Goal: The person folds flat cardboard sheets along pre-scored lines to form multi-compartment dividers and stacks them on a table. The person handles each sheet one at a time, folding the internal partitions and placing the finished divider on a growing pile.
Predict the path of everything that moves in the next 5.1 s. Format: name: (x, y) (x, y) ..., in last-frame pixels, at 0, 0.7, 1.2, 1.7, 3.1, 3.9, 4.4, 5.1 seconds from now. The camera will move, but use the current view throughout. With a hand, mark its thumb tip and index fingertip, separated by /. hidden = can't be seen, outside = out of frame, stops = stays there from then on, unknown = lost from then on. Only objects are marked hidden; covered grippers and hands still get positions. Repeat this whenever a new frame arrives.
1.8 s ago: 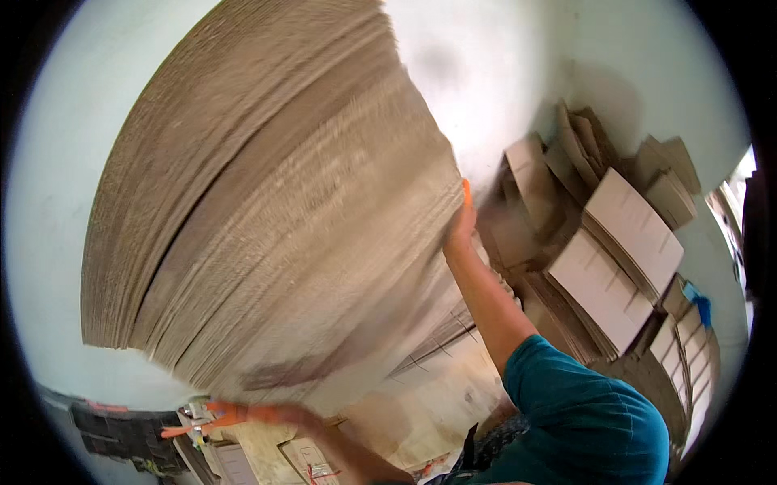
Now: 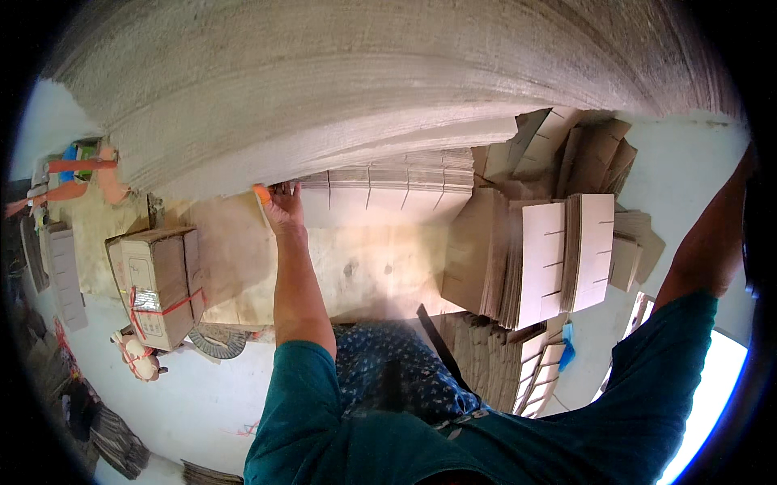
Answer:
bundle of long slotted cardboard sheets: hidden hidden hidden hidden hidden (505, 33) (387, 338) (361, 290)
left hand: (254, 187)/(267, 172) (252, 122)/(266, 126) (180, 88)/(124, 69) unknown

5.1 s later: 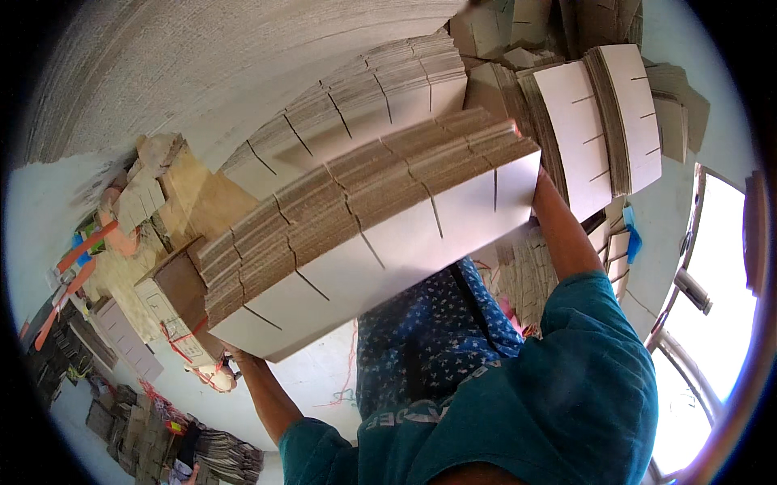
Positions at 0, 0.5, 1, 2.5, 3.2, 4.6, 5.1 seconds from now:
bundle of long slotted cardboard sheets: (370, 233) (378, 192) (367, 171) (377, 199) (398, 220) (348, 117) (349, 123)
left hand: (226, 308)/(216, 285) (269, 247)/(261, 256) (353, 202)/(334, 169) (370, 225)/(349, 183) (373, 253)/(372, 226) (210, 227)/(202, 235) (234, 216)/(222, 221)
right hand: (525, 126)/(499, 122) (482, 94)/(475, 99) (457, 193)/(443, 201) (402, 239)/(398, 201) (414, 275)/(419, 262) (493, 86)/(494, 85) (480, 68)/(470, 69)

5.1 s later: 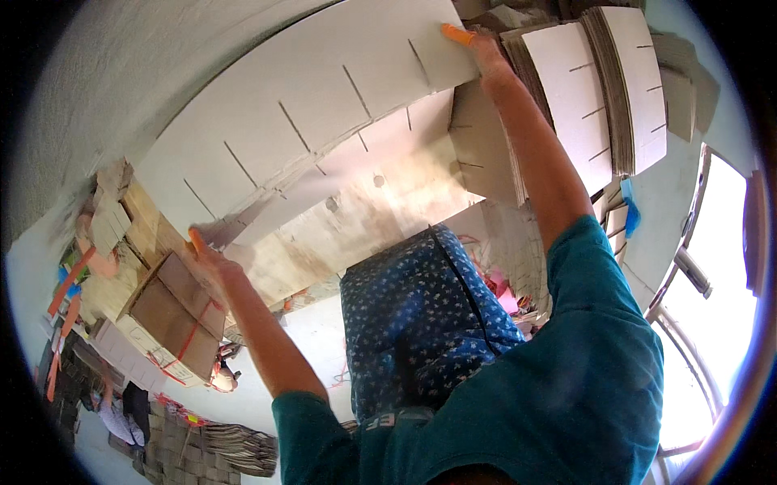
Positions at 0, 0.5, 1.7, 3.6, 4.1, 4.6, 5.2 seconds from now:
thin bundle of long slotted cardboard sheets: (338, 165) (338, 165) (352, 219) (278, 200) (272, 115) (277, 94) (235, 127)
left hand: (194, 230)/(186, 234) (210, 247)/(212, 233) (315, 323)/(285, 303) (199, 308)/(178, 288) (230, 208)/(193, 180) (157, 216)/(152, 212) (151, 253)/(152, 247)
right hand: (456, 30)/(444, 33) (497, 46)/(470, 43) (378, 94)/(374, 98) (378, 215)/(353, 182) (356, 188)/(363, 168) (281, 188)/(283, 165) (349, 219)/(352, 199)

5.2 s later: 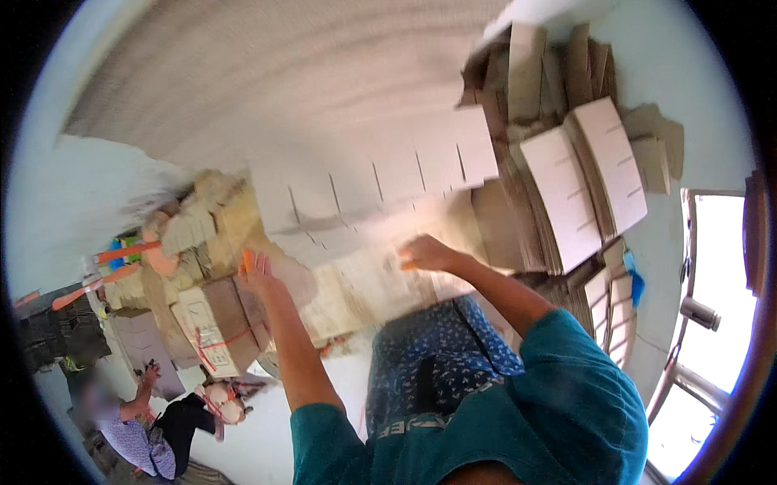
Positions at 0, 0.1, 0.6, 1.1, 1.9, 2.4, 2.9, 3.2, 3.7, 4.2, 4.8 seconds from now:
bundle of long slotted cardboard sheets: (158, 42) (158, 42) (158, 42) outside (277, 22) (381, 221) (379, 204) (383, 203) (361, 172) stops
left hand: (244, 253)/(241, 253) (220, 249)/(209, 248) (60, 131)/(73, 143) unknown
right hand: (402, 266)/(405, 255) (424, 250)/(428, 241) outside outside outside (586, 203)/(589, 150) (525, 174)/(513, 172) (507, 197)/(479, 202) (488, 173)/(462, 182) (499, 137)/(503, 137) (474, 290)/(484, 274)

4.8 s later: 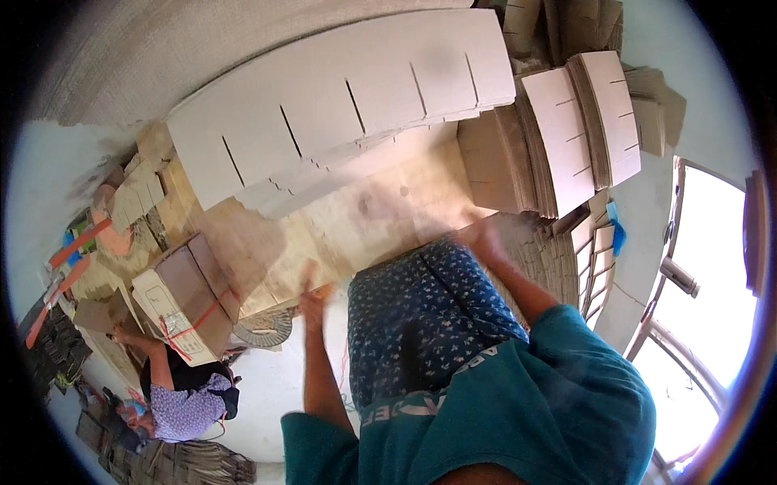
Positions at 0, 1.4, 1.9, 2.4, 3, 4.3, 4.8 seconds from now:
left hand: (316, 288)/(306, 269) (406, 331)/(396, 309) (401, 332)/(400, 311) (376, 235)/(371, 233) (337, 169)/(334, 175) (336, 254)/(328, 247) (422, 475)/outside
right hand: (463, 235)/(472, 217) (436, 233)/(433, 221) (427, 243)/(424, 235) (414, 185)/(416, 183) (390, 148)/(395, 146) (430, 217)/(432, 216) (470, 258)/(469, 253)

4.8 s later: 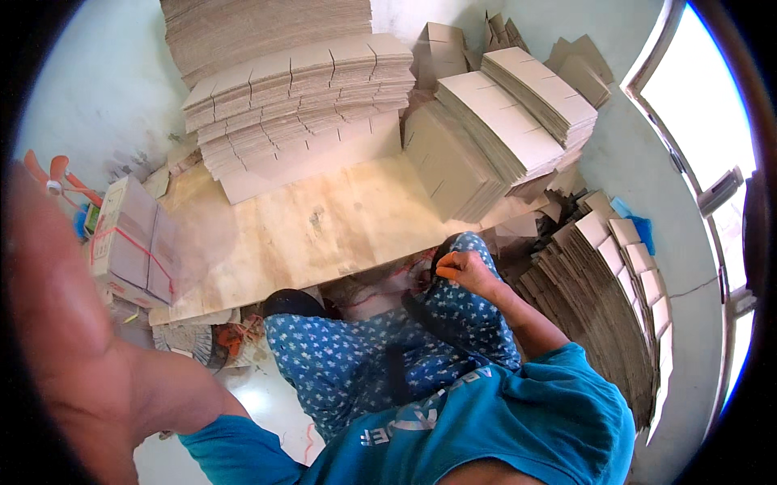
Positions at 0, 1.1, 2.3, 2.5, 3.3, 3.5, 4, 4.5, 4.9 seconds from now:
short slotted cardboard sheet: hidden hidden (494, 74) (500, 79) (469, 126) (472, 123) (477, 106) (469, 95) (449, 96)
long slotted cardboard sheet: hidden (294, 62) (294, 62) (294, 62) (295, 73) (286, 117) (306, 157) (303, 174) (316, 185)
right hand: (440, 271)/(440, 268) (484, 226)/(485, 221) (500, 151)/(509, 144) (477, 159)/(487, 157) (475, 178)/(481, 184) (470, 180)/(475, 187) (449, 169)/(457, 169) (441, 157)/(448, 152) (431, 153)/(438, 143)

